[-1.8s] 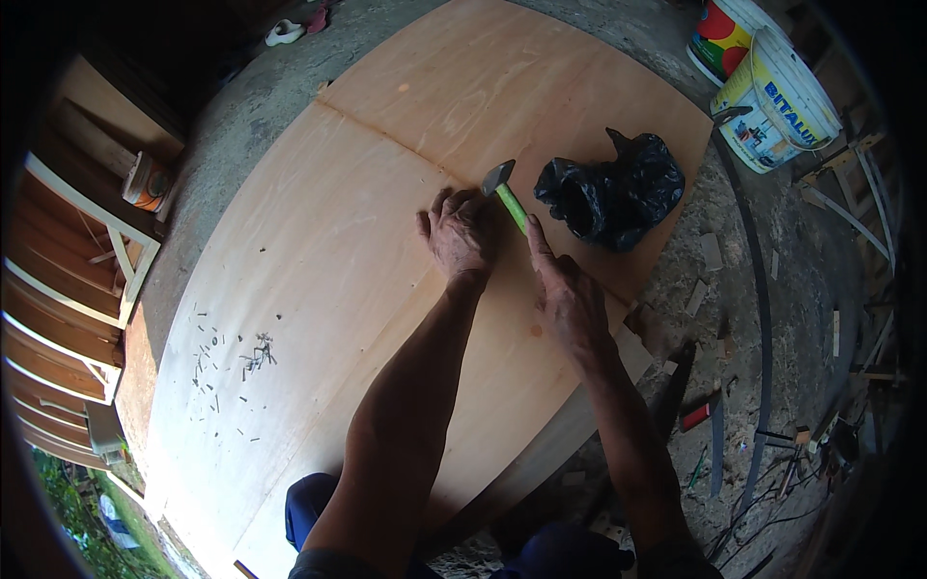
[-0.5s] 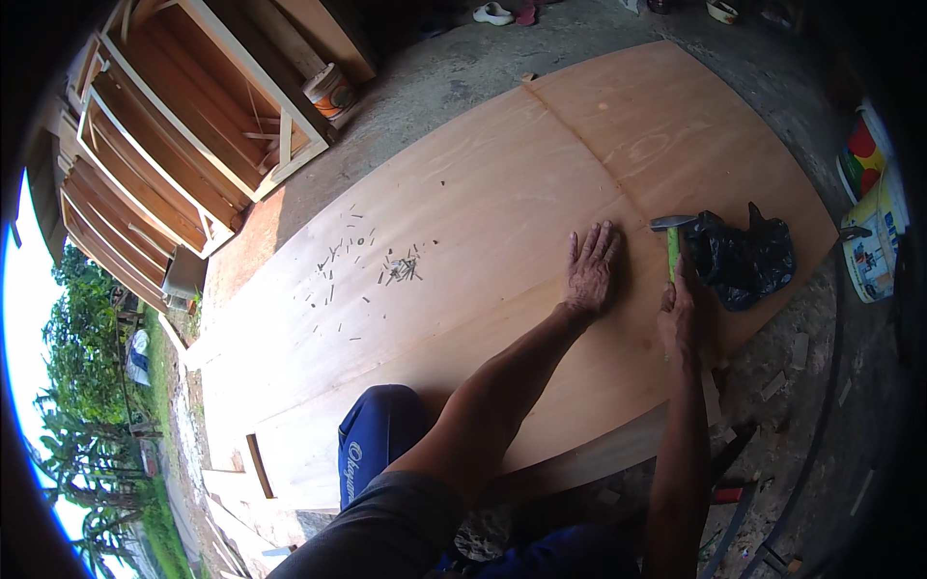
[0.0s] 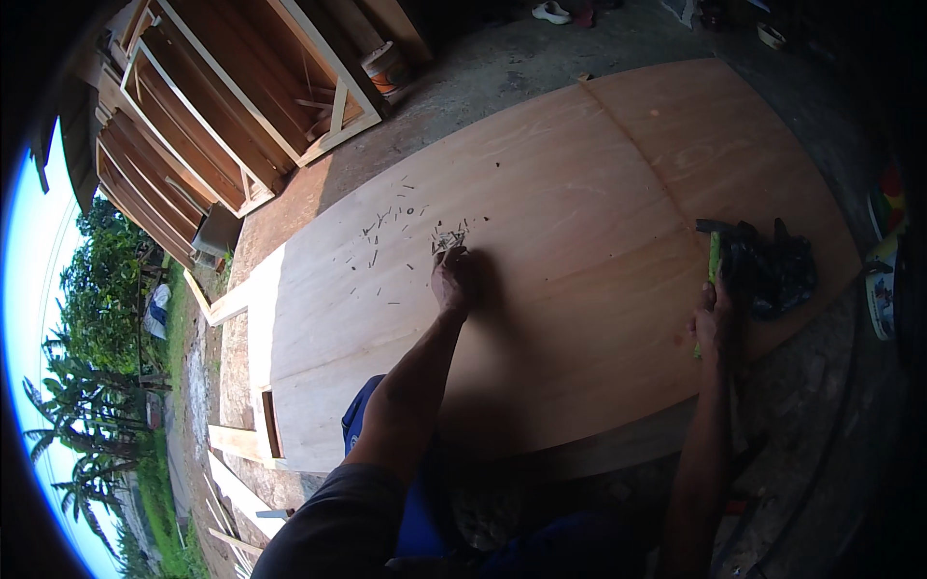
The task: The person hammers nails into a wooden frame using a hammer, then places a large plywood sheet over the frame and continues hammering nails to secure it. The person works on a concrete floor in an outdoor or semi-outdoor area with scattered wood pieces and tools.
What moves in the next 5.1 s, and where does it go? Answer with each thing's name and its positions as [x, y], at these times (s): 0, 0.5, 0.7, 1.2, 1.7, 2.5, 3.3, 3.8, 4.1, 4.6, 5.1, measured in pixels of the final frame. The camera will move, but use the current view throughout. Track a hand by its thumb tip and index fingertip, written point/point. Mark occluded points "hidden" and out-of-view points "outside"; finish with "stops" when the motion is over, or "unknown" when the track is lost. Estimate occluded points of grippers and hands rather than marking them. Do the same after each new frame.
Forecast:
hammer with green handle: [714, 258] [722, 256] [726, 259] [546, 272] [291, 361] [281, 379] [301, 361] [300, 362] [298, 360] [301, 357] [325, 487]
small metal nail: hidden [456, 263] [357, 335] [277, 388] [276, 384] stops
left hand: [462, 259]/[460, 251] [455, 278]/[456, 272] [371, 345]/[373, 333] [286, 387]/[288, 385] [287, 378]/[291, 378] [290, 380]/[291, 379] [298, 392]/[290, 385] [342, 483]/[329, 444] [339, 481]/[331, 443] [312, 428]/[303, 411] [301, 404]/[294, 390]
right hand: [706, 288]/[714, 267] [719, 281]/[728, 258] [731, 277]/[739, 254] [564, 313]/[559, 276] [312, 376]/[299, 353] [310, 388]/[285, 375] [321, 380]/[314, 371] [318, 380]/[313, 371] [319, 380]/[312, 370] [321, 376]/[312, 366] [347, 485]/[328, 470]

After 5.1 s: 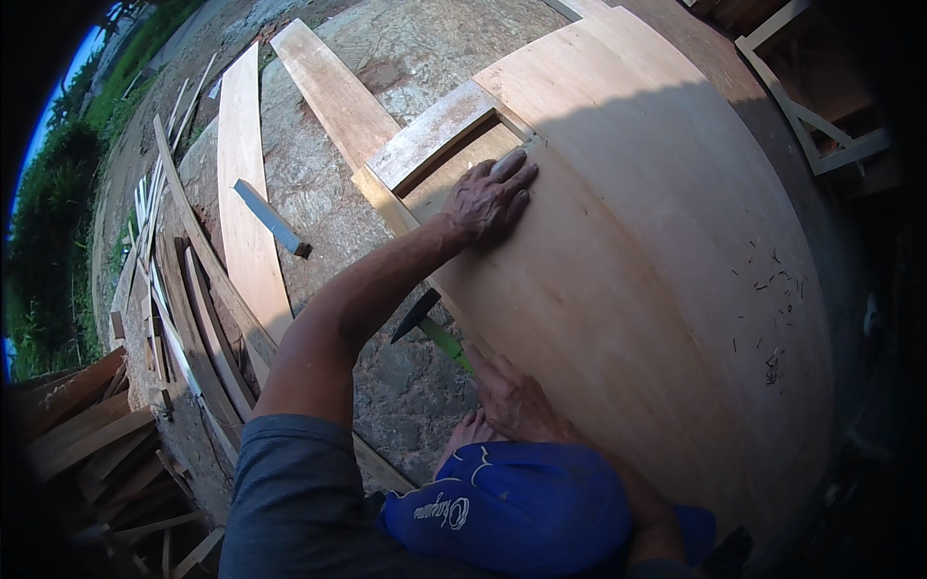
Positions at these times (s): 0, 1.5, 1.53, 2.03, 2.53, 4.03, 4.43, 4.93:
hammer with green handle: [442, 337] [560, 153] [562, 154] [558, 160] [620, 174] [727, 357] [763, 421] [710, 450]
small metal nail: hidden hidden hidden hidden hidden [674, 322] [684, 342] [705, 365]
right hand: [486, 378]/[481, 332] [572, 212]/[578, 162] [572, 212]/[577, 163] [563, 206]/[574, 163] [610, 208]/[640, 183] [706, 362]/[733, 365] [738, 448]/[768, 422] [685, 459]/[714, 454]

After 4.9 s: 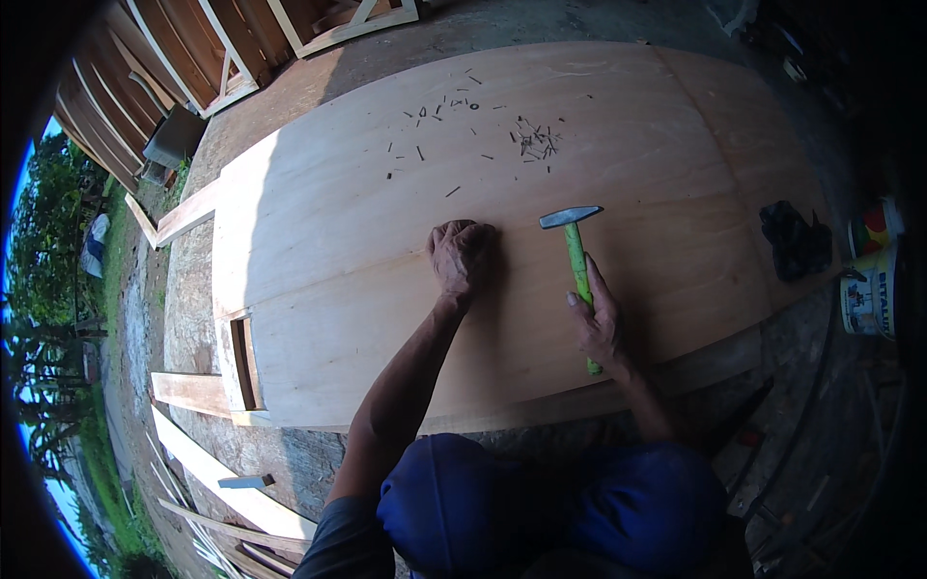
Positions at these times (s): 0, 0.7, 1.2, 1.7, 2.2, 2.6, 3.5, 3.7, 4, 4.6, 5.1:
hammer with green handle: [577, 255] [508, 244] [519, 238] [506, 292] [529, 271] [515, 245] [560, 234] stops
small metal nail: hidden hidden hidden hidden hidden hidden hidden hidden [383, 174] [384, 245] [389, 255]
left hand: [489, 237]/[487, 233] [484, 243]/[487, 235] [483, 240]/[486, 235] [480, 246]/[481, 233] [489, 242]/[487, 229] [471, 246]/[473, 235] [394, 192]/[394, 193] [403, 172]/[399, 180] [388, 183]/[385, 184] [384, 258]/[380, 247] [389, 260]/[388, 252]
right hand: [570, 293]/[587, 250] [538, 293]/[529, 247] [542, 294]/[537, 246] [549, 314]/[515, 289] [567, 297]/[535, 264] [548, 294]/[534, 250] [562, 274]/[565, 242] [565, 273]/[568, 240] [562, 273]/[566, 239] [568, 265]/[572, 226] [563, 268]/[569, 229]

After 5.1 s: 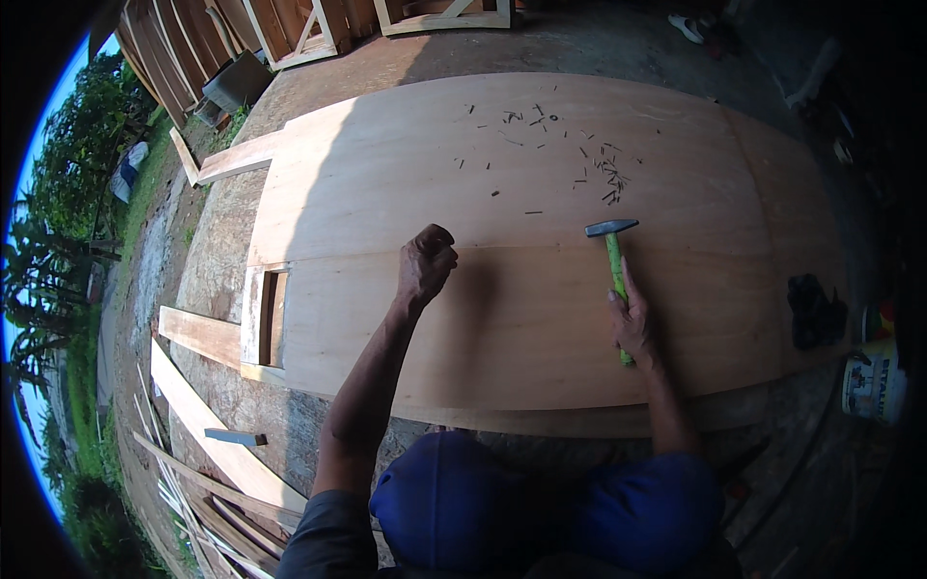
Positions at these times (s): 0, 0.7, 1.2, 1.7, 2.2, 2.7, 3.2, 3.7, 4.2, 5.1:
hammer with green handle: [616, 261] [620, 260] [569, 261] [502, 252] [505, 254] [507, 243] [507, 254] [504, 255] [593, 243] [593, 242]
small metal nail: [452, 243] [477, 244] [478, 243] [479, 244] hidden hidden hidden hidden hidden hidden
left hand: [452, 248]/[451, 240] [473, 248]/[471, 245] [475, 250]/[474, 247] [476, 255]/[478, 248] [463, 254]/[464, 247] [467, 253]/[465, 246] [467, 253]/[468, 249] [462, 252]/[465, 249] [464, 215]/[465, 210] [370, 257]/[374, 250]
right hand: [614, 294]/[625, 259] [614, 293]/[625, 260] [573, 303]/[586, 258] [530, 304]/[518, 262] [530, 302]/[516, 261] [527, 298]/[516, 255] [535, 304]/[519, 258] [536, 302]/[521, 256] [585, 284]/[598, 249] [588, 283]/[598, 244]

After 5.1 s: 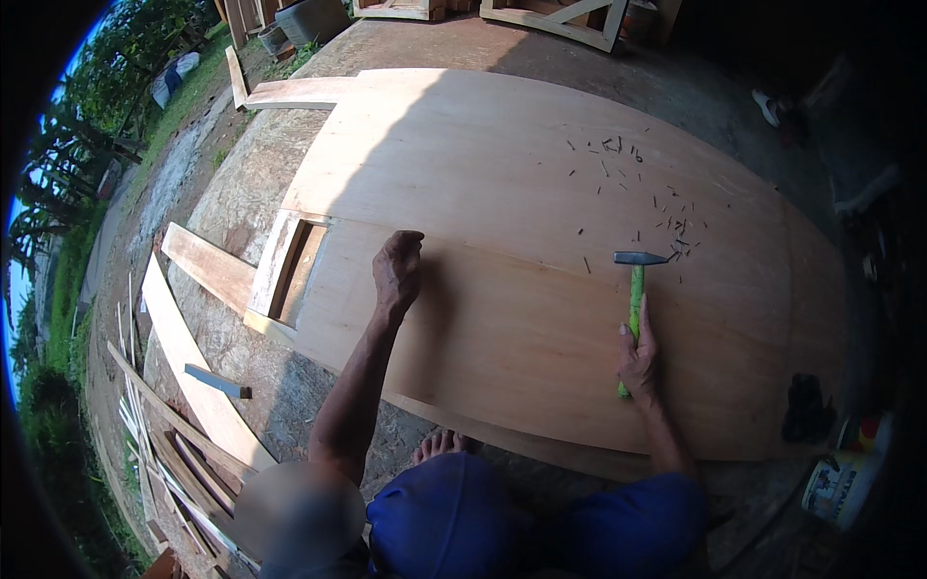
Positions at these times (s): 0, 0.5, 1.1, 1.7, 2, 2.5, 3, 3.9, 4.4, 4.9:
hammer with green handle: [637, 289] [559, 286] [564, 232] [473, 254] [472, 255] [470, 253] [480, 249] [610, 248] [620, 263] [620, 259]
small metal nail: [422, 236] [431, 246] [457, 244] [458, 247] [460, 248] hidden hidden hidden hidden hidden
small metal nail: hidden hidden hidden hidden hidden hidden hidden hidden [583, 197] [471, 225]
left hand: [415, 244]/[419, 237] [431, 254]/[428, 251] [458, 252]/[452, 245] [459, 256]/[459, 248] [461, 255]/[459, 246] [444, 253]/[446, 240] [444, 258]/[445, 237] [470, 231]/[470, 220] [575, 203]/[580, 198] [465, 227]/[467, 219]
right hand: [622, 327]/[641, 293] [578, 333]/[574, 293] [588, 283]/[583, 229] [497, 305]/[491, 260] [497, 304]/[491, 259] [494, 300]/[487, 252] [494, 304]/[487, 258] [585, 278]/[611, 255] [592, 287]/[625, 273] [592, 280]/[617, 267]

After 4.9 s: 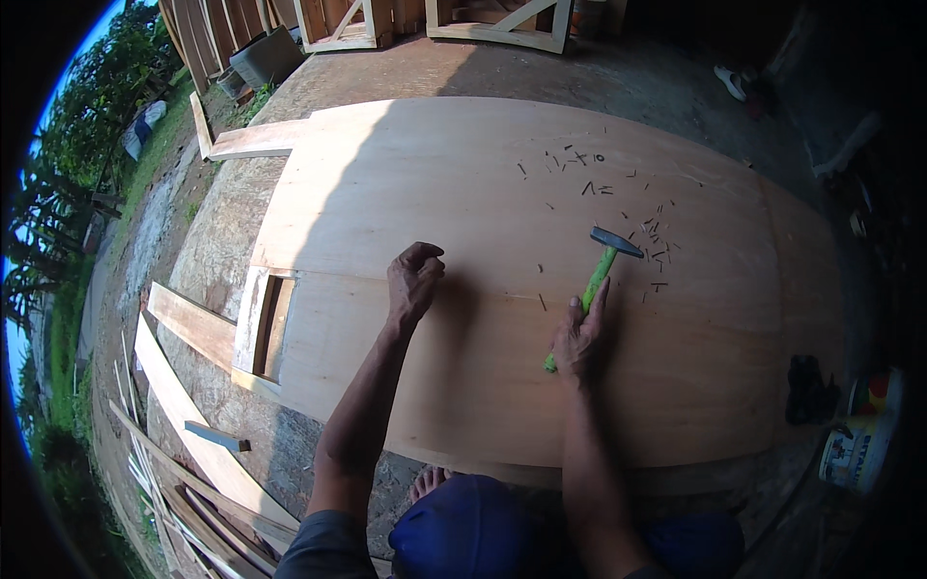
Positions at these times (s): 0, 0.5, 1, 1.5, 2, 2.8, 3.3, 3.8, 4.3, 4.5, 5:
hammer with green handle: [600, 275] [535, 275] [416, 281] [378, 277] [376, 279] [375, 291] [613, 257] [734, 363] [732, 361] stops
small metal nail: [442, 258] [353, 284] [362, 274] [371, 271] hidden hidden hidden hidden hidden hidden hidden
small metal nail: hidden hidden hidden hidden hidden hidden hidden hidden [600, 217] [590, 254] [635, 328]
left hand: [435, 260]/[438, 251] [359, 288]/[355, 285] [367, 279]/[363, 273] [372, 281]/[367, 275] [361, 287]/[350, 266] [370, 296]/[356, 271] [425, 319]/[413, 280] [584, 254]/[581, 250] [595, 235]/[594, 229] [589, 250]/[584, 241] [632, 332]/[630, 330]
right hand: [572, 300]/[598, 283] [519, 313]/[547, 279] [427, 326]/[432, 279] [406, 322]/[392, 280] [397, 329]/[385, 287] [412, 333]/[390, 293] [630, 294]/[643, 245] [717, 379]/[728, 368] [713, 381]/[729, 367] [710, 381]/[731, 366] [708, 381]/[721, 363]

